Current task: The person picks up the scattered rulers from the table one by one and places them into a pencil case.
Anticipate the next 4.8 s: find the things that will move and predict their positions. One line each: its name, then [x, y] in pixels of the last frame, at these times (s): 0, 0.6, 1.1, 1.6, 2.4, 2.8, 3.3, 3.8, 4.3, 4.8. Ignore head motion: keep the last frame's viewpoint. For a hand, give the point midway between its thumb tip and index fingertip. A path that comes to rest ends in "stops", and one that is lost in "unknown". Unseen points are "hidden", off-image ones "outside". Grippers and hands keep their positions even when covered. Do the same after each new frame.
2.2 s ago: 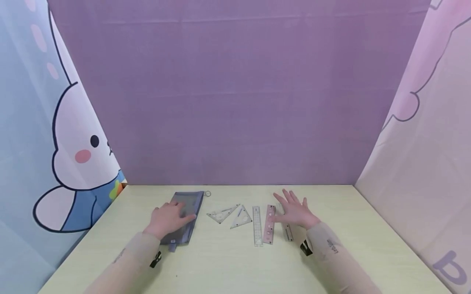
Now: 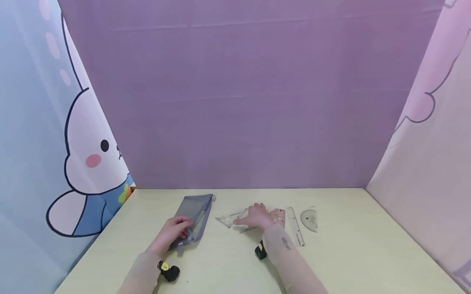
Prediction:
right hand: [239, 221] [236, 216] [235, 216] [239, 215] [237, 214] [235, 214] [234, 216] [234, 213] stops

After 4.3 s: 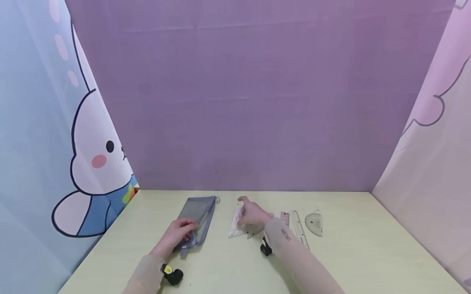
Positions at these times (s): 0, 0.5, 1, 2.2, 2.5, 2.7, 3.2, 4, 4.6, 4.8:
clear long triangle ruler: [238, 225] [238, 222] [239, 221] [234, 220] [232, 220] [230, 220] [227, 220] [216, 219] [209, 218] [207, 218]
right hand: [237, 211] [237, 214] [240, 214] [233, 212] [231, 212] [230, 213] [227, 213] [219, 212] [211, 214] [209, 215]

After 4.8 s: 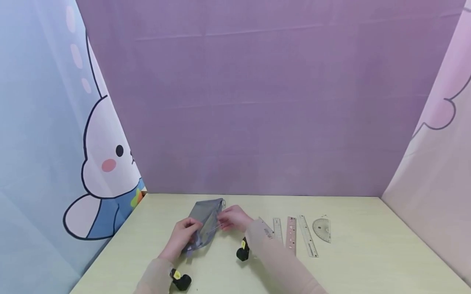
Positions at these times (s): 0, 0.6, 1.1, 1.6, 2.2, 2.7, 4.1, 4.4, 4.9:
right hand: [215, 218] [212, 221] [208, 222] [207, 222] [228, 212] [257, 210] [257, 227] stops

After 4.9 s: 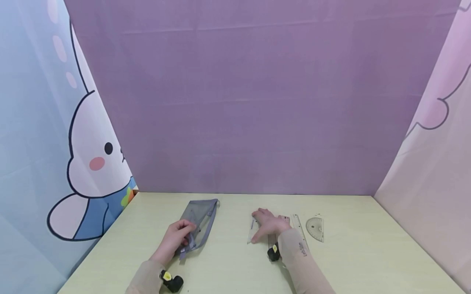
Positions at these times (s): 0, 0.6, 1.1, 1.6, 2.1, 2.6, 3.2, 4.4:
clear isosceles triangle ruler: [255, 229] [253, 229] [253, 229] [252, 228] [251, 227] [253, 224] [250, 223] [245, 223]
right hand: [250, 228] [252, 224] [251, 223] [250, 220] [251, 216] [252, 218] [251, 215] [246, 216]

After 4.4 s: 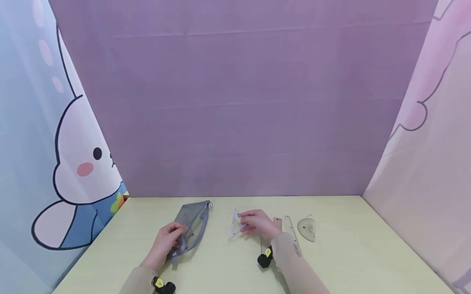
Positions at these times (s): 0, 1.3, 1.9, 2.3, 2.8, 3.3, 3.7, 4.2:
clear isosceles triangle ruler: [238, 225] [216, 222] [210, 222] [207, 223] [204, 224] [201, 226] hidden hidden
right hand: [238, 219] [215, 214] [210, 215] [209, 214] [207, 214] [206, 213] [211, 213] [246, 214]

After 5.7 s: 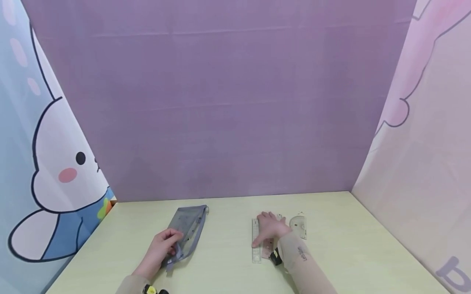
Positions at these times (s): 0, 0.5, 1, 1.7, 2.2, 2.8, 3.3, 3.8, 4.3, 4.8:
clear straight ruler: [256, 239] [254, 241] [253, 233] [252, 230] [251, 230] [248, 231] [246, 231] [240, 232] [234, 229] [227, 226]
right hand: [254, 231] [252, 231] [250, 218] [252, 210] [248, 216] [247, 215] [245, 218] [239, 218] [233, 214] [226, 212]

